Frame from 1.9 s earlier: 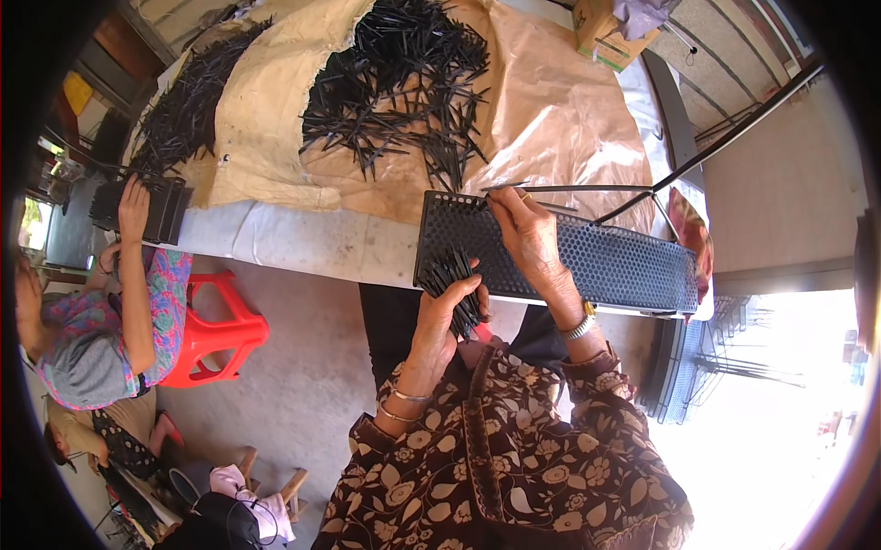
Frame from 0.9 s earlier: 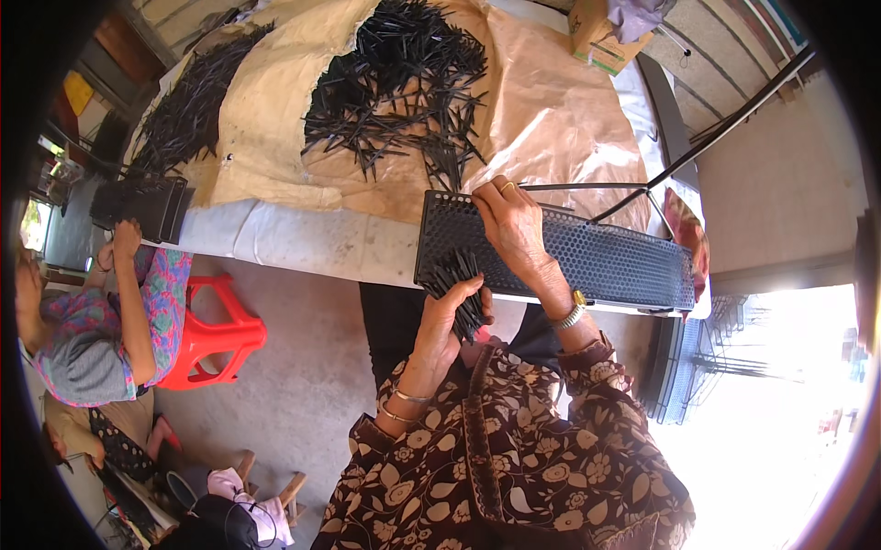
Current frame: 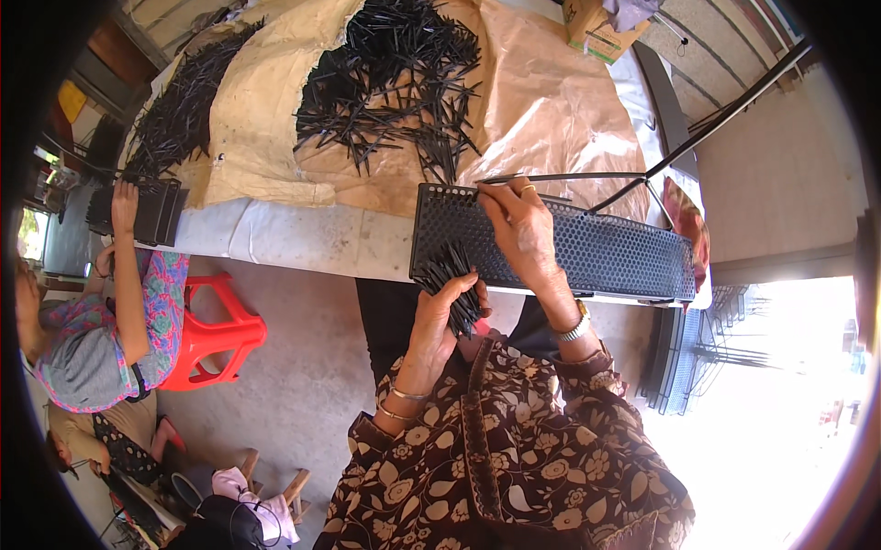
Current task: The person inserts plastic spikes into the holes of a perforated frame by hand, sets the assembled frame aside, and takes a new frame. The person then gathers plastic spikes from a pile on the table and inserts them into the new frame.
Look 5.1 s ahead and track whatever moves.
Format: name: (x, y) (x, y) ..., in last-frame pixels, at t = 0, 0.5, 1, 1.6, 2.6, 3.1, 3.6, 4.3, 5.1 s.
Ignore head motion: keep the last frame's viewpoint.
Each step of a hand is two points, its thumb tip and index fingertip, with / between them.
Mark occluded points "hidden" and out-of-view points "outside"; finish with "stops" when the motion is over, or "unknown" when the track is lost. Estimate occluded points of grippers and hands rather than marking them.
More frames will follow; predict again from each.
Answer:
black plastic spike: hidden (489, 253) (486, 194) hidden hidden hidden hidden hidden hidden
black plastic spike: hidden hidden hidden (492, 255) (501, 241) (510, 198) (506, 198) (501, 196) (497, 195)
left hand: (468, 273)/(475, 276) (476, 271)/(483, 271) (476, 267)/(485, 264) (490, 269)/(495, 269) (477, 260)/(482, 260) (476, 269)/(484, 272) (477, 271)/(484, 276) (475, 274)/(484, 278) (485, 279)/(494, 287)
right hand: (484, 202)/(485, 188) (498, 234)/(499, 230) (500, 192)/(501, 186) (495, 240)/(490, 239) (517, 220)/(515, 220) (526, 175)/(525, 177) (518, 177)/(518, 176) (515, 183)/(514, 178) (514, 189)/(510, 183)

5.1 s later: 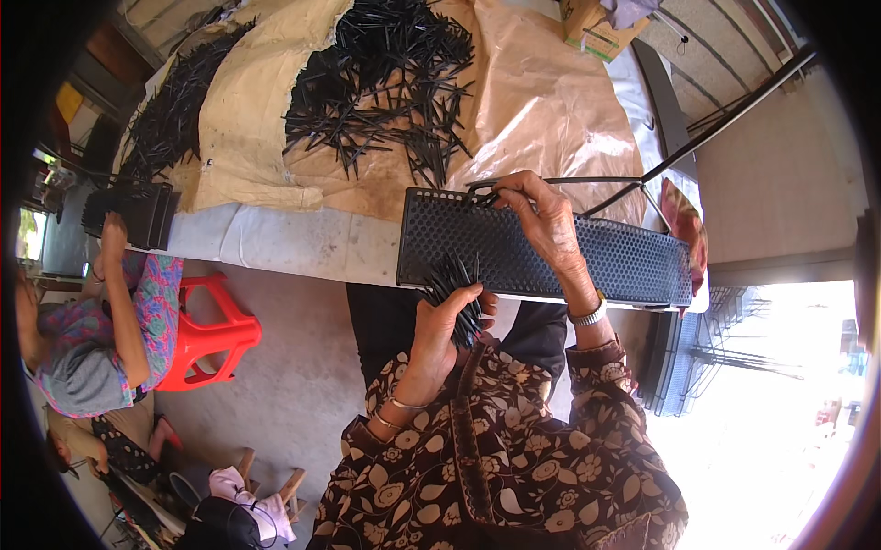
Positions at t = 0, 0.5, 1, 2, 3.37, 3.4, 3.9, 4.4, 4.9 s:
bundle of black plastic spikes: (456, 293) (460, 295) (458, 294) (474, 286) stops
black plastic spike: hidden hidden hidden hidden (503, 268) (506, 264) (522, 211) (513, 203) hidden
left hand: (475, 286)/(485, 294) (478, 288)/(488, 294) (479, 284)/(487, 292) (499, 280)/(500, 285) (503, 282)/(505, 285) (504, 281)/(506, 283) (499, 274)/(499, 279) (500, 279)/(502, 287) (501, 279)/(503, 286)
right hand: (507, 194)/(502, 187) (499, 197)/(497, 188) (501, 228)/(500, 220) (509, 201)/(512, 196) (506, 251)/(504, 246) (509, 250)/(507, 246) (542, 203)/(548, 195) (529, 199)/(531, 192) (515, 223)/(515, 212)

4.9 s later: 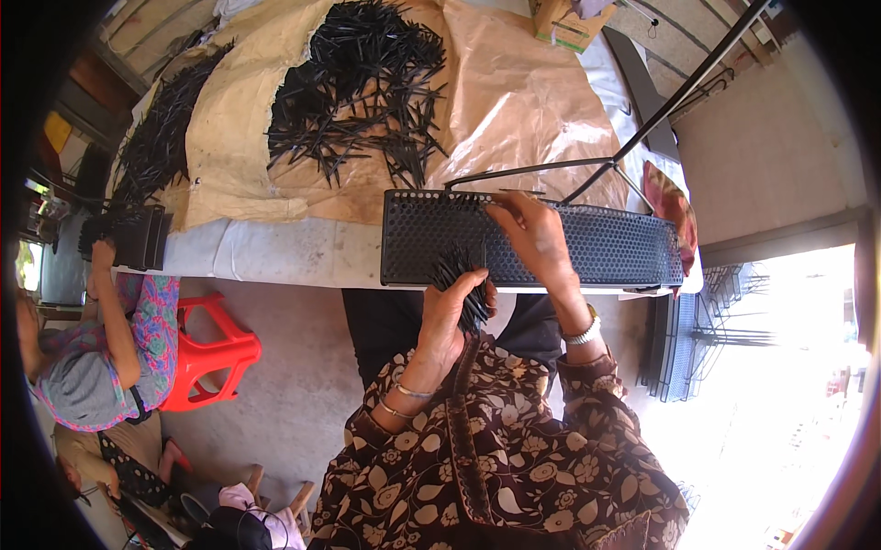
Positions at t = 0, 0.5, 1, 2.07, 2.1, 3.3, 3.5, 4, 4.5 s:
bundle of black plastic spikes: (461, 285) (464, 284) (467, 280) (466, 285) (468, 286) (473, 281) stops
black plastic spike: hidden hidden hidden hidden hidden hidden (501, 253) (508, 199) hidden
left hand: (481, 271)/(485, 278) (478, 262)/(489, 258) (488, 268)/(492, 277) (489, 263)/(496, 265) (489, 263)/(497, 264) (496, 268)/(499, 278) stops
right hand: (491, 215)/(491, 205) (520, 190)/(521, 189) (507, 185)/(513, 184) (522, 207)/(524, 201) (526, 200)/(529, 194) (504, 220)/(506, 211) (509, 237)/(507, 237) (521, 189)/(527, 189) (512, 230)/(513, 218)

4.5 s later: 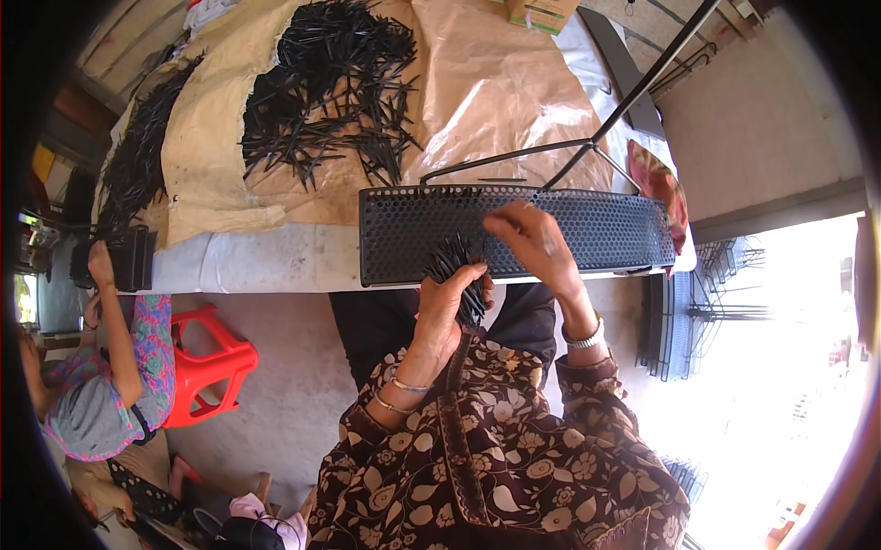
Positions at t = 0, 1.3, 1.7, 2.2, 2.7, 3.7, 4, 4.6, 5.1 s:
black plastic spike: hidden (486, 248) (500, 224) (524, 193) (511, 181) (505, 188) hidden hidden hidden
right hand: (493, 221)/(494, 208) (494, 225)/(489, 226) (519, 193)/(515, 192) (548, 177)/(544, 176) (534, 164)/(534, 162) (515, 175)/(518, 173) (499, 183)/(502, 181) (532, 167)/(529, 162) (517, 186)/(516, 178)

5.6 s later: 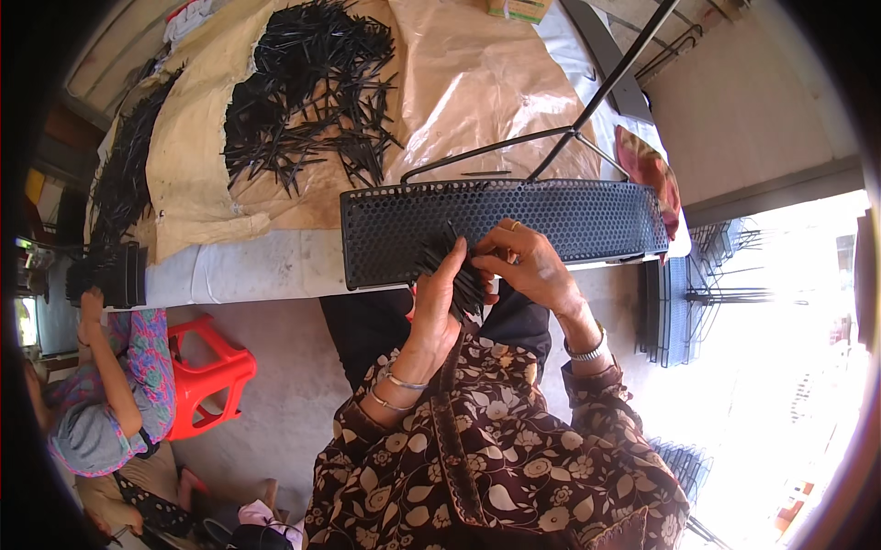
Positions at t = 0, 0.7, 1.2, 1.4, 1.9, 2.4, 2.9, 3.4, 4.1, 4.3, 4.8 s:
bundle of black plastic spikes: (454, 278) (462, 274) (457, 278) (466, 277) (469, 280) (470, 275) (473, 281) stops
black plastic spike: (471, 265) (500, 181) hidden hidden hidden hidden hidden hidden hidden hidden hidden
black plastic spike: hidden hidden hidden (488, 240) (516, 179) hidden hidden hidden hidden hidden hidden
black plastic spike: hidden hidden hidden hidden hidden hidden (517, 202) (509, 183) hidden hidden hidden
black plastic spike: hidden hidden hidden hidden hidden hidden hidden hidden hidden (505, 260) (528, 181)
left hand: (459, 243)/(478, 257) (476, 253)/(488, 255) (478, 255)/(483, 264) (488, 255)/(492, 267) (490, 256)/(493, 271) (493, 256)/(497, 271) (487, 253)/(500, 255) (491, 258)/(504, 261) (503, 262)/(510, 272) (498, 258)/(504, 264) (496, 261)/(503, 269)
right hand: (482, 262)/(480, 252) (513, 174)/(521, 171) (495, 208)/(498, 201) (494, 229)/(488, 227) (534, 172)/(540, 167) (508, 196)/(513, 189) (539, 186)/(543, 188) (518, 178)/(526, 180) (500, 242)/(503, 240) (513, 236)/(513, 238) (543, 170)/(544, 169)

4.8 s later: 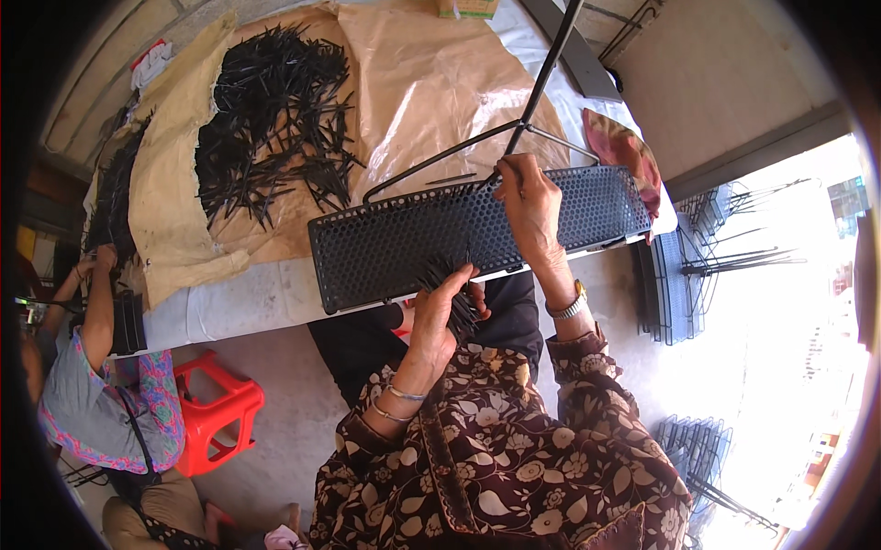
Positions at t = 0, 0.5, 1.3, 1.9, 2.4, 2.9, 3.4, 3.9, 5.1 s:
bundle of black plastic spikes: (450, 294) (455, 294) (460, 284) (452, 288) (458, 283) (456, 284) (464, 285) (466, 281) (469, 273)
black plastic spike: hidden hidden hidden hidden (486, 246) (511, 185) hidden hidden hidden
black plastic spike: hidden hidden hidden hidden hidden hidden hidden (492, 249) (497, 183)
left hand: (468, 267)/(477, 273) (469, 269)/(479, 278) (471, 258)/(477, 249) (478, 266)/(480, 275) (483, 266)/(487, 268) (478, 263)/(485, 270) (486, 263)/(492, 272) (488, 263)/(493, 268) (485, 257)/(493, 251)
right hand: (504, 167)/(505, 166) (482, 192)/(486, 183) (507, 169)/(510, 168) (476, 225)/(479, 220) (493, 224)/(495, 231) (530, 172)/(533, 172) (498, 182)/(501, 176) (501, 226)/(498, 227) (508, 178)/(513, 174)

